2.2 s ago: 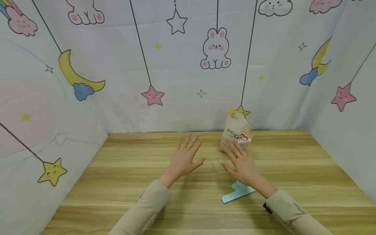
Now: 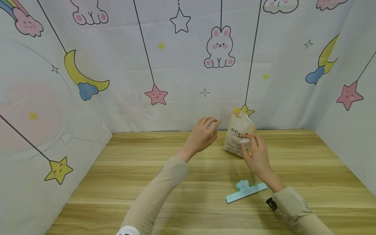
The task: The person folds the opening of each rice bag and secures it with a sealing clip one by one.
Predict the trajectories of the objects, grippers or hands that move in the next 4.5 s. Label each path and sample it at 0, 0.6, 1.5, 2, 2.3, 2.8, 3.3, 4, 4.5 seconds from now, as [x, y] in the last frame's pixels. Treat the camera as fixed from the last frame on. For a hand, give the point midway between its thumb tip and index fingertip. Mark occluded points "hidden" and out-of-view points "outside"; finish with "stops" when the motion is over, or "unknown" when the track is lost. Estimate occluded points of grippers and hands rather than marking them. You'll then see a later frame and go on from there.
left hand: [215, 126] [226, 118] [245, 117] [249, 119] [248, 121] [246, 124] stops
right hand: [238, 140] [249, 133] [255, 126] [254, 125] [253, 124] [250, 124] [249, 124] [248, 126] [247, 127]

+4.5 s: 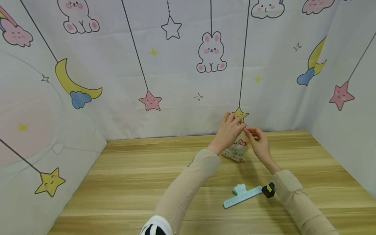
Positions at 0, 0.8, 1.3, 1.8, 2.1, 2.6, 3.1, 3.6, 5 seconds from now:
right hand: [241, 130] [242, 132] [241, 134] [243, 136] stops

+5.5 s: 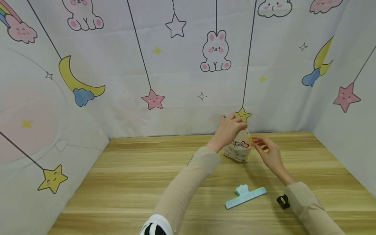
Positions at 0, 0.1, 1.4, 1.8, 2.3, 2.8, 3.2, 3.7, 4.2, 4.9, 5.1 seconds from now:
right hand: [248, 140] [248, 140] [248, 146] [245, 153] [243, 161] [239, 168] [237, 176] [236, 185] [235, 188] [236, 191] [236, 191]

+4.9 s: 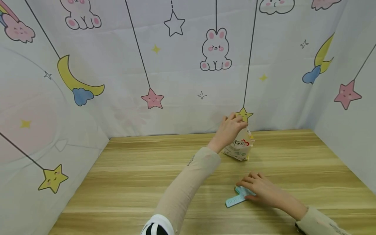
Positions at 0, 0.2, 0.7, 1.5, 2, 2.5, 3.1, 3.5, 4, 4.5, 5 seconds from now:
light blue sealing clip: [243, 195] [243, 195] [243, 196] [244, 197] [245, 199] [245, 199] [246, 199] [247, 198] [246, 197] [248, 192] [251, 185]
right hand: [236, 190] [236, 191] [237, 191] [239, 193] [239, 191] [239, 193] [241, 194] [242, 194] [242, 194] [244, 190] [247, 183]

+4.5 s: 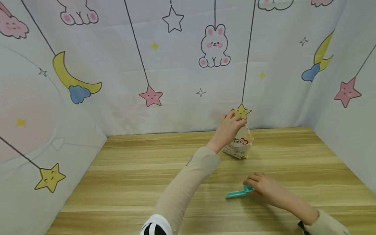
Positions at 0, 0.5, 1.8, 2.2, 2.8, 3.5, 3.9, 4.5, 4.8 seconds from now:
light blue sealing clip: [247, 191] [250, 183] [255, 168] [257, 161] [260, 153] [261, 144] [260, 139] [258, 132] [256, 131]
right hand: [243, 188] [246, 181] [252, 166] [256, 158] [261, 150] [263, 142] [263, 138] [261, 132] [259, 130]

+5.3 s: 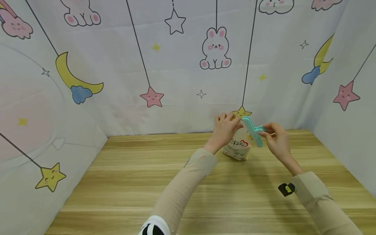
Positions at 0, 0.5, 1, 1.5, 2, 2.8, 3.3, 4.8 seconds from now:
right hand: [256, 130] [256, 130] [253, 129] [252, 125] [252, 124] [250, 128] [250, 126] [248, 137]

